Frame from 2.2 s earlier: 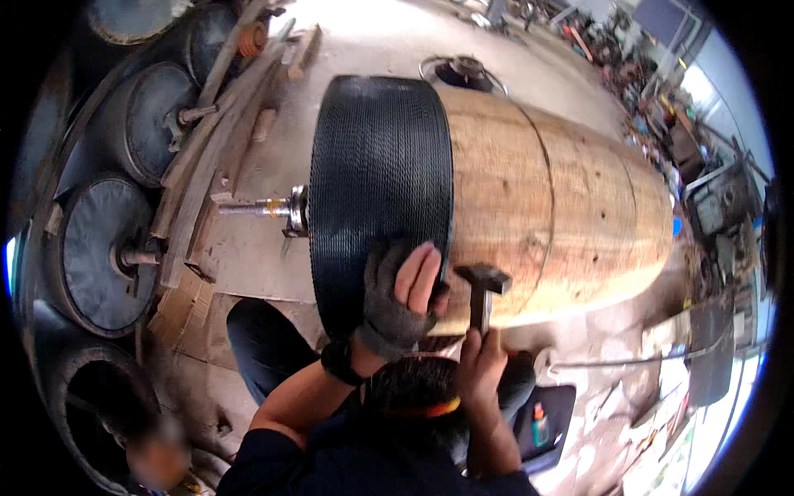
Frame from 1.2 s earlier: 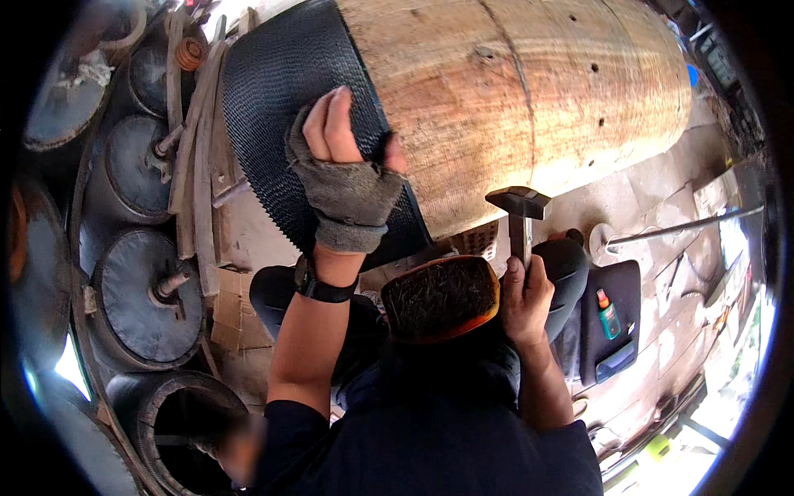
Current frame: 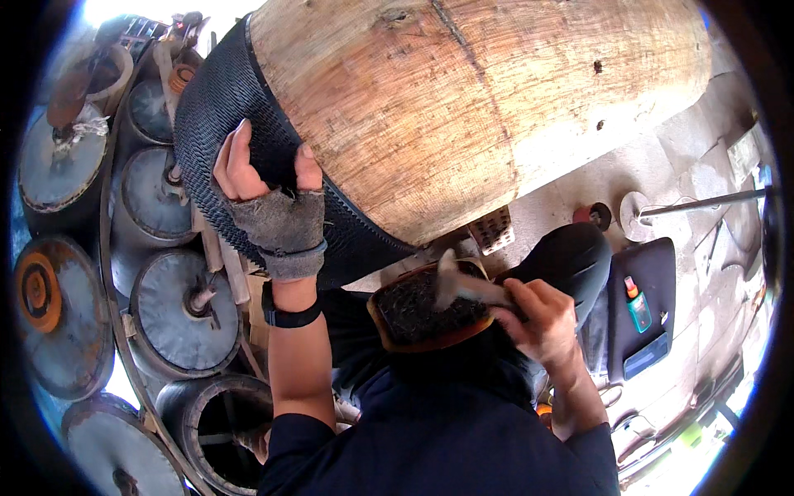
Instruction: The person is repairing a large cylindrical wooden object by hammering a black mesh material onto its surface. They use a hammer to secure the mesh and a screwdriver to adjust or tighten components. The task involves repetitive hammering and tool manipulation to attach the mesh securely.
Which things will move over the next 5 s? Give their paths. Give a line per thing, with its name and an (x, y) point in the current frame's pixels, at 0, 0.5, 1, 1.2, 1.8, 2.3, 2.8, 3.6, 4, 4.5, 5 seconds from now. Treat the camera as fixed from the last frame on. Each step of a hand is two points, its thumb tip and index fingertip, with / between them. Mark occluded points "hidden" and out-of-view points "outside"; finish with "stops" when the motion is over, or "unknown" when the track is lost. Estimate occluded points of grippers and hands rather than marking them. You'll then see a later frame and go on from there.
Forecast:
steel hammer: (478, 290) (463, 312) (469, 314) (474, 322) (495, 331) stops
large wooden drum with black toothed band: (434, 112) (437, 83) stops
long serrated metal strip: hidden (403, 258) (406, 249) (412, 247) (413, 251) (405, 247) (401, 241) (386, 235) (380, 229) (372, 222) (370, 221)
left hand: (303, 148)/(246, 121) (355, 241)/(318, 213) (419, 272)/(406, 250) (421, 267)/(408, 247) (415, 268)/(404, 249) (405, 274)/(397, 257) (404, 274)/(398, 260) (384, 265)/(369, 242) (384, 245)/(372, 228) (383, 228)/(377, 226) (383, 229)/(379, 229)
right hand: (496, 311)/(510, 284) (468, 327)/(479, 307) (477, 326)/(486, 310) (514, 306)/(526, 294) (493, 280)/(502, 268) (409, 258)/(407, 231) (404, 243)/(405, 223) (393, 245)/(405, 235) (395, 249)/(405, 237) (394, 256)/(403, 240) (396, 265)/(402, 242)

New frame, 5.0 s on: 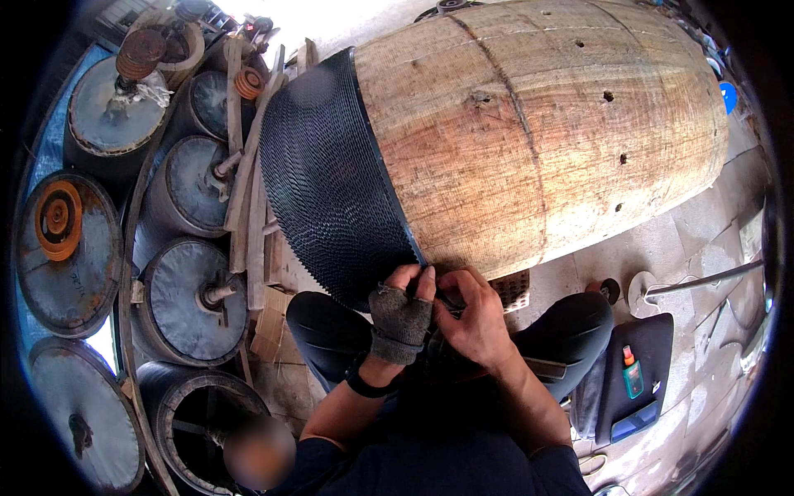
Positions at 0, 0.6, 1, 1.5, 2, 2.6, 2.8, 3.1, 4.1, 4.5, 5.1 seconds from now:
green-handled pliers: hidden hidden hidden hidden hidden (600, 381) (646, 380) (659, 328) (504, 272) (498, 266) (499, 260)
long serrated metal strip: (423, 263) (403, 264) (398, 256) (379, 266) (422, 277) (437, 262) (443, 262) (449, 263) (458, 258) (457, 256) (452, 254)
left hand: (431, 271)/(426, 271) (401, 258)/(403, 262) (394, 248)/(394, 248) (386, 269)/(381, 267) (426, 279)/(425, 283) (445, 274)/(441, 278) (452, 276)/(448, 279) (456, 279)/(451, 285) (460, 284)/(458, 287) (461, 283)/(459, 286) (445, 276)/(440, 268)
right hand: (436, 303)/(445, 285) (544, 336)/(556, 324) (592, 395)/(595, 393) (520, 380)/(521, 386) (537, 400)/(541, 404) (597, 370)/(610, 359) (639, 376)/(650, 358) (666, 338)/(656, 310) (543, 311)/(509, 276) (539, 306)/(503, 274) (520, 303)/(518, 277)

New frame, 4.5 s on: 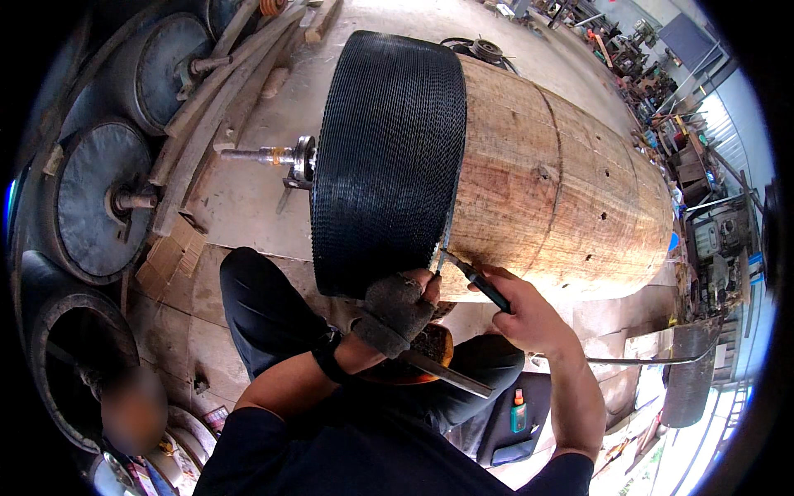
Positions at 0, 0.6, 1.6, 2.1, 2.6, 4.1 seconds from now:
green-handled pliers: (476, 278) (475, 273) (481, 265) (485, 257) (484, 269) (478, 270)
left hand: (437, 282)/(430, 284) (439, 273)/(435, 265) (447, 212)/(461, 203) stops
right hand: (502, 318)/(480, 285) (489, 312)/(484, 291) (513, 276)/(509, 249) (523, 255)/(517, 233) (512, 291)/(508, 269) (509, 283)/(502, 257)

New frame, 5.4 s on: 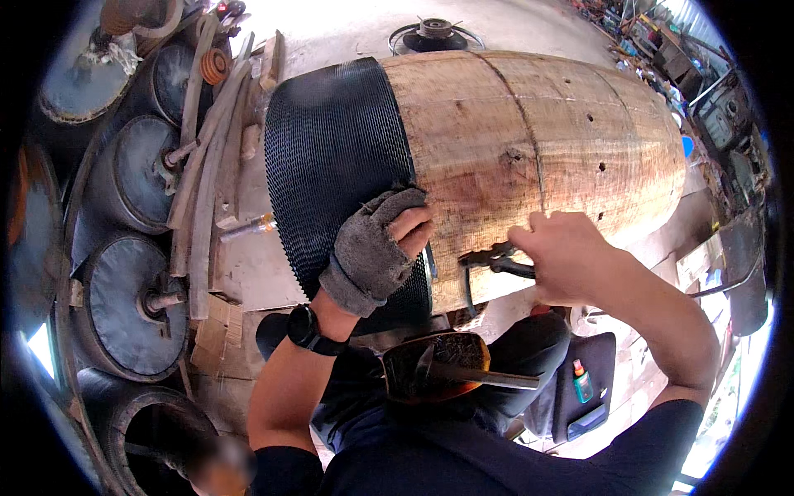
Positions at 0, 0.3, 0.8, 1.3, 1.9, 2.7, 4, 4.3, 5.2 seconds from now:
green-handled pliers: (499, 260) (515, 285) (510, 301) (552, 300) (573, 295) (681, 279) (624, 266) (619, 267) (542, 305)
long serrated metal strip: (468, 283) (478, 297) (474, 310) (505, 303) (520, 304) (545, 296) (506, 271) stops
left hand: (419, 238)/(431, 228) (413, 237)/(429, 225) (402, 242)/(424, 226) (407, 236)/(425, 222) (411, 227)/(427, 218) (500, 332)/(498, 298) (503, 290)/(510, 284) (507, 291)/(513, 284) (503, 284)/(509, 279)
right hand: (545, 273)/(530, 248) (550, 303)/(544, 276) (538, 314)/(536, 288) (577, 315)/(576, 286) (600, 315)/(607, 285) (672, 313)/(694, 267) (615, 272)/(607, 268) (607, 277)/(603, 266) (536, 327)/(540, 312)

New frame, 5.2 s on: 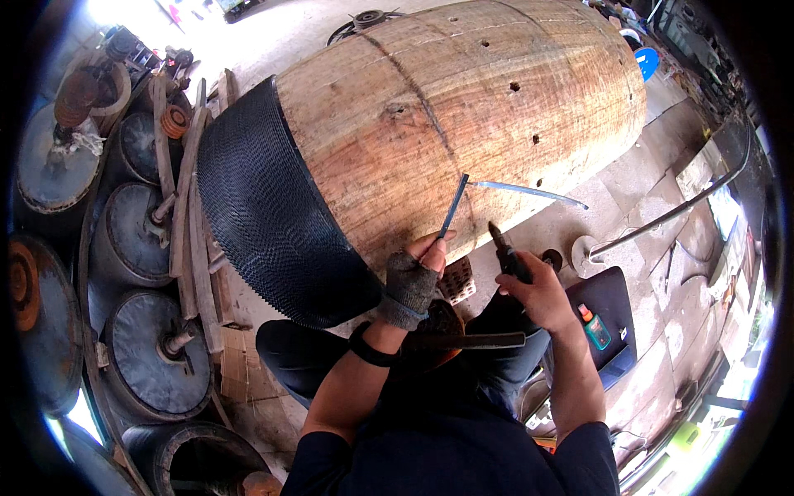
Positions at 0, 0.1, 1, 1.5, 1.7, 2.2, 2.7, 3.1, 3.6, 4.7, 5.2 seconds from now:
green-handled pliers: (506, 254) (503, 253) (511, 253) (489, 256) (491, 256) (492, 260) (495, 268) (483, 285) (493, 281) (505, 266) (505, 261)
long serrated metal strip: (445, 227) (447, 227) (441, 230) (450, 232) (451, 232) (465, 235) (462, 234) (462, 231) (460, 225) (473, 236) (472, 237)
left hand: (440, 241)/(453, 235) (442, 240)/(455, 235) (436, 245)/(445, 237) (443, 245)/(455, 236) (445, 246)/(457, 238) (457, 252)/(467, 246) (457, 248)/(467, 239) (459, 243)/(468, 235) (458, 240)/(469, 230) (466, 250)/(475, 238) (464, 254)/(474, 244)
right hand: (504, 278)/(507, 262) (503, 277)/(513, 256) (517, 296)/(500, 260) (510, 287)/(489, 261) (508, 285)/(493, 257) (515, 284)/(502, 254) (500, 297)/(493, 280) (478, 319)/(473, 284) (509, 293)/(480, 274) (518, 308)/(498, 286) (523, 297)/(499, 270)

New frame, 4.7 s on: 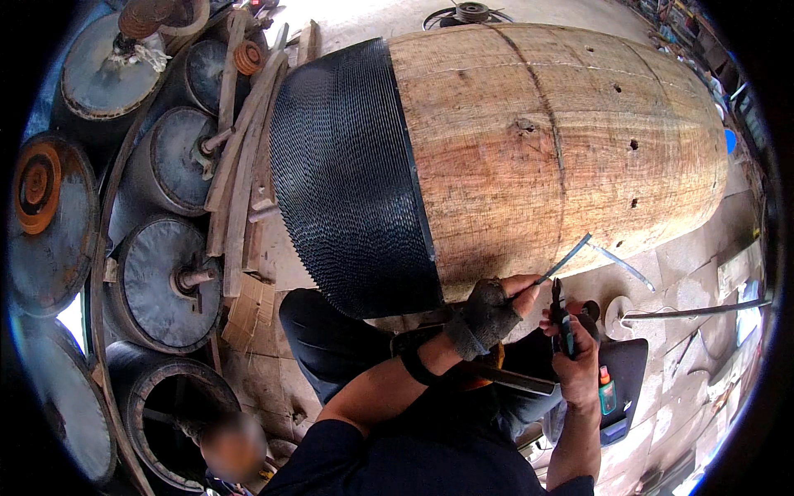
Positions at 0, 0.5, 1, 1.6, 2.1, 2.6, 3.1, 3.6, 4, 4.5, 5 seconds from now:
green-handled pliers: (561, 316) (563, 312) (566, 311) (565, 309) (567, 307) (567, 305) (564, 309) (552, 321) (572, 304) (576, 334) (596, 337)
long serrated metal strip: (543, 278) (542, 278) (540, 280) (537, 277) (542, 280) (541, 278) (541, 282) (537, 295) (547, 279) (501, 282) (552, 296)
left hand: (534, 291)/(543, 279) (530, 294)/(540, 285) (533, 294)/(541, 287) (529, 289)/(540, 284) (534, 290)/(545, 289) (534, 287)/(544, 287) (532, 289)/(537, 298) (533, 301)/(532, 308) (540, 292)/(538, 299) (518, 284)/(521, 274) (544, 302)/(544, 277)
right hand: (558, 359)/(549, 333) (567, 352)/(556, 320) (570, 350)/(558, 317) (575, 348)/(563, 308) (575, 341)/(573, 317) (573, 335)/(584, 304) (564, 352)/(553, 317) (560, 377)/(537, 334) (577, 340)/(584, 293) (576, 392)/(555, 334) (587, 404)/(558, 348)

